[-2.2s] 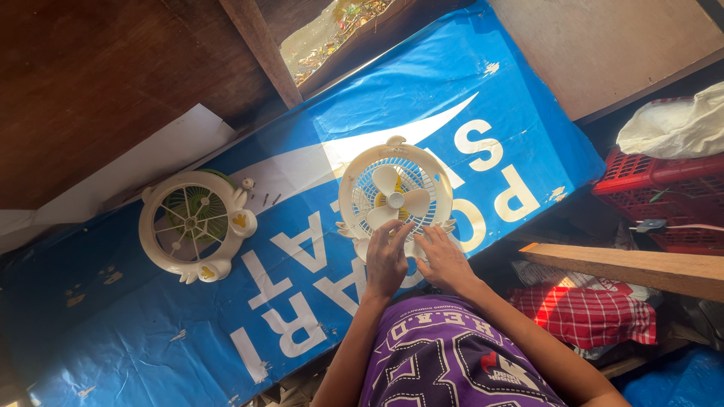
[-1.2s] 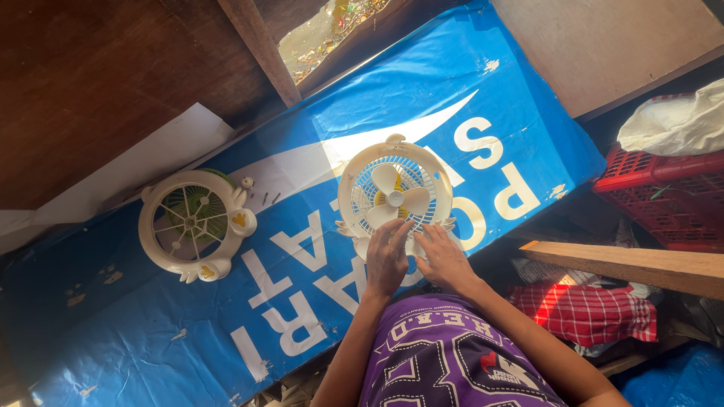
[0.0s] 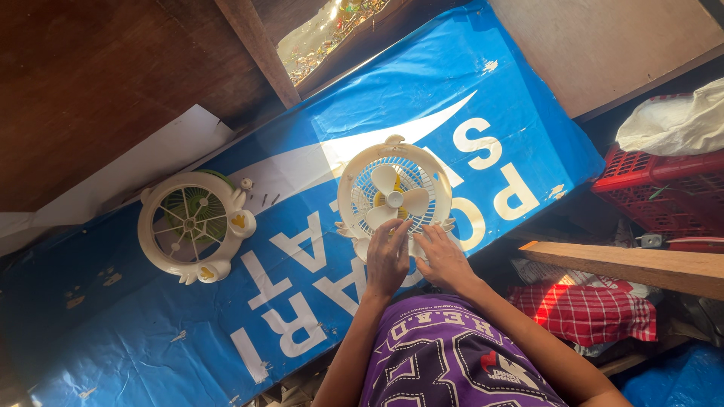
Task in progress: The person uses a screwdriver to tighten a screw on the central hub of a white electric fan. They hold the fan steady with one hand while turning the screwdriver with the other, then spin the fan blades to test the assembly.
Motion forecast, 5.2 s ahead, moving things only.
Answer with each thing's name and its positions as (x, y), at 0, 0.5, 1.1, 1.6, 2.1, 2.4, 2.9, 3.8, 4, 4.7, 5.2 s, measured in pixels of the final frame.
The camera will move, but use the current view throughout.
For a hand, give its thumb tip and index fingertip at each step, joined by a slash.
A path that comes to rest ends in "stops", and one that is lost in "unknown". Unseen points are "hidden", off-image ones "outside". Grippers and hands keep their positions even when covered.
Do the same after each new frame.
left hand: (406, 239)/(409, 223) (409, 239)/(410, 223) (412, 239)/(404, 214) (396, 255)/(390, 238) (398, 261)/(395, 241) (397, 257)/(399, 251) stops
right hand: (418, 259)/(416, 234) (418, 260)/(417, 233) (424, 240)/(426, 214) (411, 240)/(407, 226) (405, 243)/(407, 234) (399, 234)/(409, 222) (402, 228)/(414, 226) (404, 231)/(405, 218) (407, 233)/(405, 225) (409, 232)/(419, 227) (409, 232)/(411, 218)

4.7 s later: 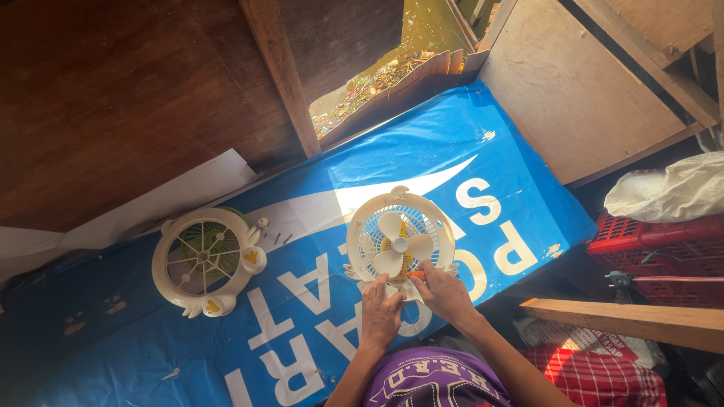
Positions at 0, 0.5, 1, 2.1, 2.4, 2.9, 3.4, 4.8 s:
left hand: (403, 304)/(403, 300) (403, 301)/(402, 297) (410, 303)/(402, 296) (408, 301)/(390, 271) stops

